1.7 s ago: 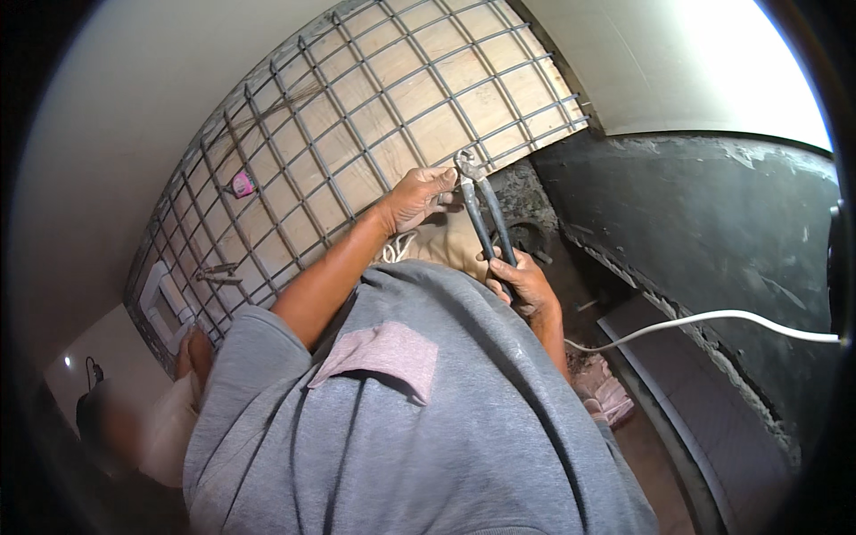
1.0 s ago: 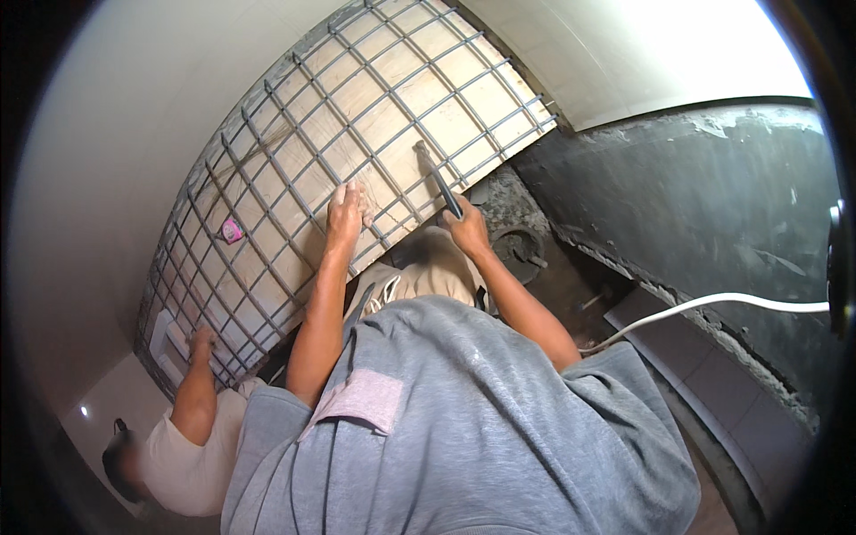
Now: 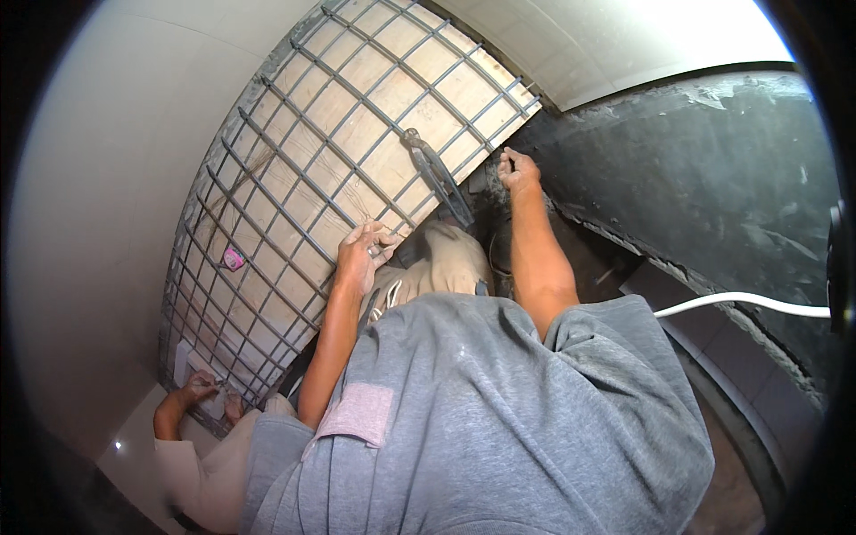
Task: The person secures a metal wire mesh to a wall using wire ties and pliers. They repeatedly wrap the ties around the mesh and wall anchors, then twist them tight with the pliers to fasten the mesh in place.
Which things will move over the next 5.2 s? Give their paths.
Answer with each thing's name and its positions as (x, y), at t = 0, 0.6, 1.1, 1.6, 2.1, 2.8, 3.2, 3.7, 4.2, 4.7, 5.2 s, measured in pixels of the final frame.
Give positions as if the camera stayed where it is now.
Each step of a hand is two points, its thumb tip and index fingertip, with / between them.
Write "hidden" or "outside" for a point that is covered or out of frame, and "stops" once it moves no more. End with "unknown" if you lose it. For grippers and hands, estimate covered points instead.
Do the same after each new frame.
thin wire tie: hidden hidden hidden hidden hidden hidden hidden (386, 200) (461, 173) (473, 133) (463, 130)
left hand: (369, 227)/(381, 226) (362, 237)/(372, 236) (359, 242)/(370, 241) (358, 243)/(369, 243) (354, 244)/(364, 243) (351, 253)/(362, 252) (355, 252)/(368, 251) (371, 201)/(382, 194) (454, 159)/(456, 156) (450, 103)/(451, 103) (466, 116)/(452, 105)
right hand: (506, 147)/(506, 147) (524, 158)/(523, 153) (493, 169)/(495, 168) (513, 154)/(519, 157) (505, 156)/(503, 159) (466, 106)/(476, 108) (474, 129)/(474, 117) (399, 203)/(399, 202) (466, 182)/(457, 182) (471, 154)/(462, 157) (462, 137)/(458, 136)

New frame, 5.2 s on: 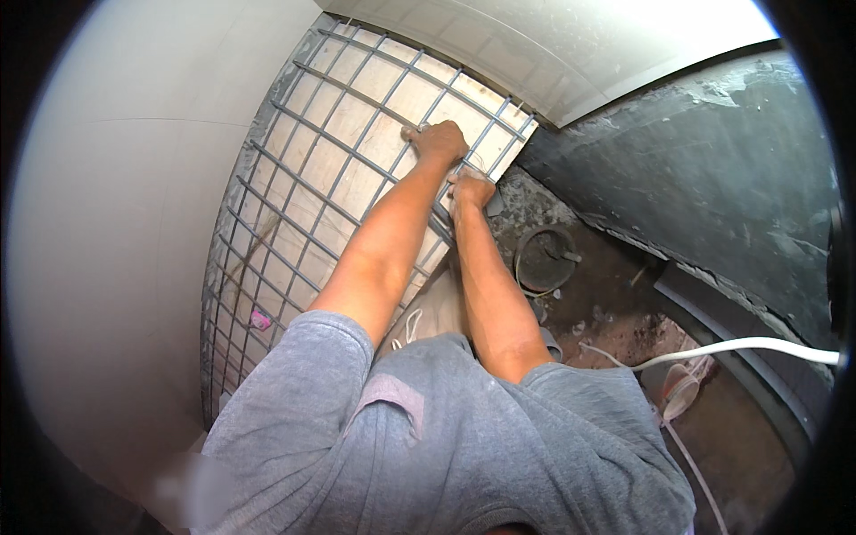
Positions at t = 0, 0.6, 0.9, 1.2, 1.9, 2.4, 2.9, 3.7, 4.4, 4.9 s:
black-handled pincer pliers: (440, 225) (440, 225) (440, 225) (440, 225) (444, 227) (449, 227) (501, 274) (370, 341) (489, 238) (470, 147)
left hand: (462, 148)/(446, 139) (463, 141)/(454, 140) (458, 150)/(454, 145) (456, 164)/(454, 153) (458, 159)/(458, 157) (451, 151)/(456, 155) (415, 292)/(406, 285) (365, 366)/(339, 343) (489, 232)/(505, 201) (503, 181)/(480, 133)
right hand: (463, 171)/(460, 169) (465, 175)/(467, 180) (471, 170)/(467, 176) (468, 145)/(469, 149) (459, 255)/(473, 224) (454, 248)/(463, 218) (521, 299)/(515, 284) (419, 343)/(411, 333) (519, 242)/(513, 241) (501, 130)/(510, 125)

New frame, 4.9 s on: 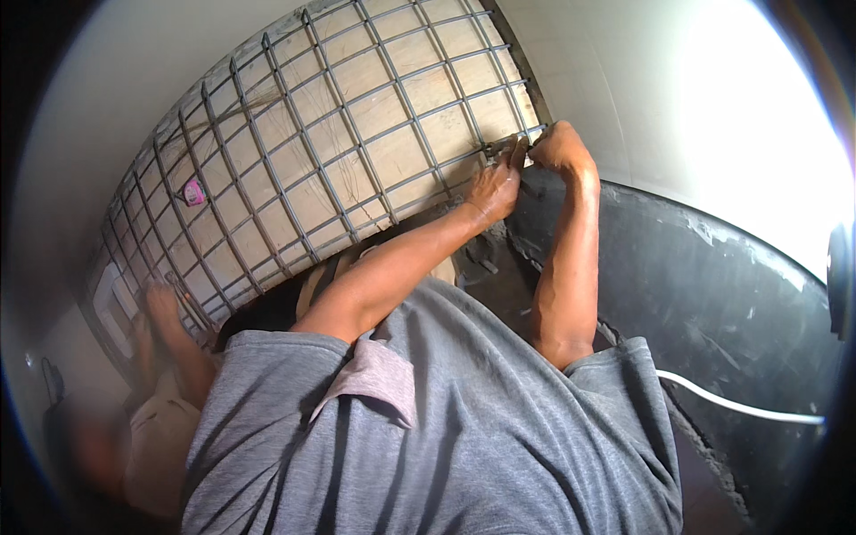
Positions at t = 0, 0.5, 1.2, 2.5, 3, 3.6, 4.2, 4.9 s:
black-handled pincer pliers: (515, 147) (505, 133) (497, 134) (497, 142) (495, 113) (490, 81) (466, 105) (522, 95)
left hand: (509, 184)/(519, 139) (508, 183)/(508, 127) (517, 160)/(485, 106) (488, 115)/(478, 113) (478, 129)/(480, 120) (513, 143)/(489, 118) (471, 99)/(458, 95) (515, 124)/(500, 113)
right hand: (537, 149)/(543, 149) (522, 121)/(534, 128) (471, 95)/(478, 100) (520, 175)/(519, 164) (477, 104)/(484, 91) (461, 78)/(490, 69) (413, 71)/(426, 73) (511, 80)/(526, 81)

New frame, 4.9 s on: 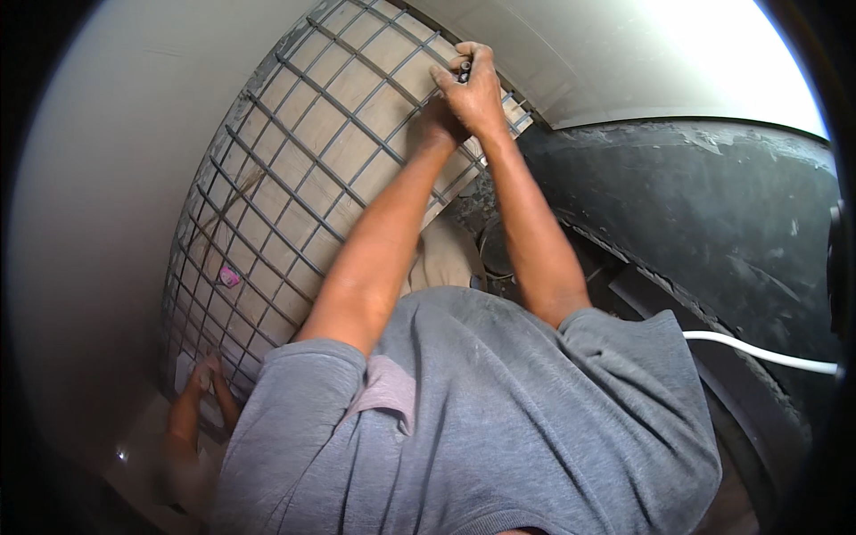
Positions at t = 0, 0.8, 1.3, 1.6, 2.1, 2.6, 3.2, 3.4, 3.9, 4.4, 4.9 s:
black-handled pincer pliers: (463, 78) (453, 88) (486, 94) (489, 116) (471, 198) (474, 176) (410, 166) (373, 168) (372, 188) stops
thin wire tie: hidden hidden hidden hidden hidden hidden hidden hidden hidden (377, 248) (402, 305)
left hand: (477, 106)/(461, 101) (476, 124)/(453, 107) (476, 121)/(469, 118) (482, 141)/(481, 116) (421, 256)/(412, 222) (319, 349)/(311, 340) (274, 370)/(265, 370) (312, 359)/(310, 356) (324, 335)/(327, 325) (346, 224)/(363, 218) (334, 241)/(363, 232)
right hand: (437, 70)/(455, 63) (424, 78)/(437, 89) (470, 79)/(474, 71) (495, 114)/(488, 108) (472, 214)/(468, 212) (478, 206)/(489, 181) (432, 190)/(442, 162) (397, 183)/(404, 158) (363, 215)/(364, 203) (412, 322)/(403, 305) (479, 360)/(474, 345)

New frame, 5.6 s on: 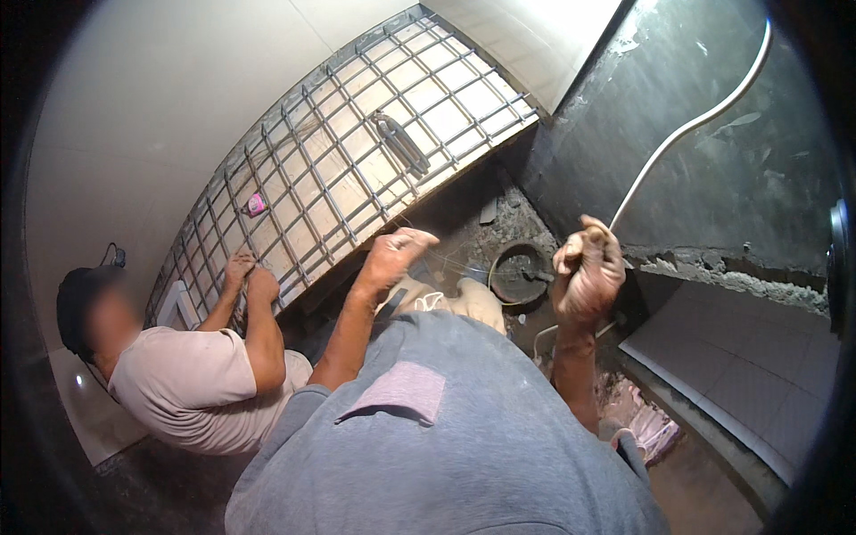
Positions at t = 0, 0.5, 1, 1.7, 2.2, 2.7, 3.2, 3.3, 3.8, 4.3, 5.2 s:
thin wire tie: (435, 251) (459, 237) (453, 281) (412, 262) (448, 221) (448, 218) (420, 187) (433, 181) (513, 152) (511, 147) (509, 132)
left hand: (424, 233)/(433, 240) (471, 264)/(475, 266) (448, 282)/(455, 251) (372, 215)/(388, 226) (387, 208)/(397, 219) (407, 207)/(417, 213) (427, 144)/(422, 151) (438, 132)/(440, 144) (493, 124)/(492, 119) (506, 122)/(510, 117) (518, 116)/(517, 121)
right hand: (593, 232)/(583, 219) (469, 245)/(459, 237) (468, 272)/(459, 280) (435, 293)/(433, 284) (470, 248)/(460, 244) (462, 228)/(456, 223) (426, 217)/(428, 203) (439, 204)/(441, 187) (506, 174)/(505, 165) (507, 164)/(504, 159) (512, 138)/(507, 138)

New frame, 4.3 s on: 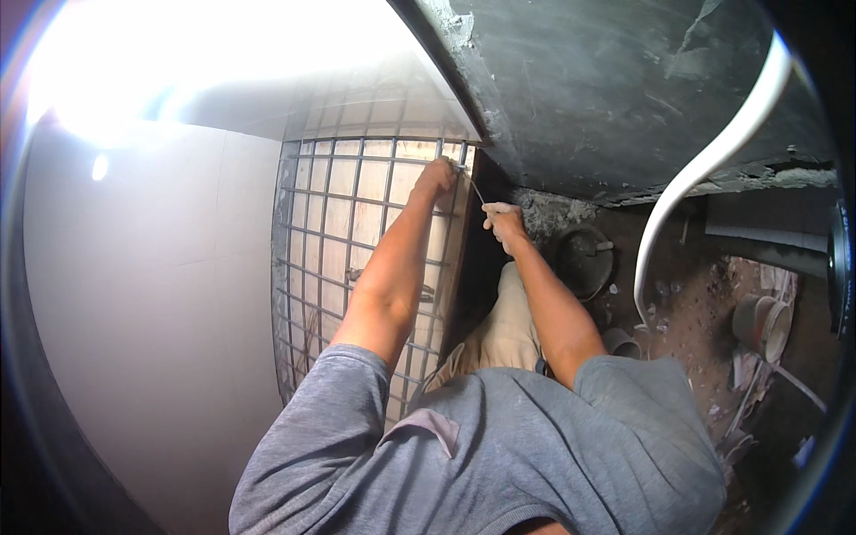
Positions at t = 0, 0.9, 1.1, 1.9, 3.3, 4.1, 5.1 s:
black-handled pincer pliers: (366, 280) (366, 280) (366, 280) (366, 280) (366, 280) (451, 266) (459, 165)
thin wire tie: (476, 191) (461, 180) (465, 180) (465, 175) hidden hidden hidden
left hand: (451, 174)/(449, 163) (454, 157)/(458, 162) (452, 162)/(451, 165) (461, 178)/(460, 171) (439, 182)/(422, 175) (408, 272)/(412, 268) (459, 192)/(463, 185)
right hand: (487, 212)/(480, 208) (469, 184)/(465, 187) (472, 193)/(467, 198) (469, 178)/(469, 189) (420, 246)/(426, 242) (495, 279)/(494, 279) (503, 155)/(502, 131)

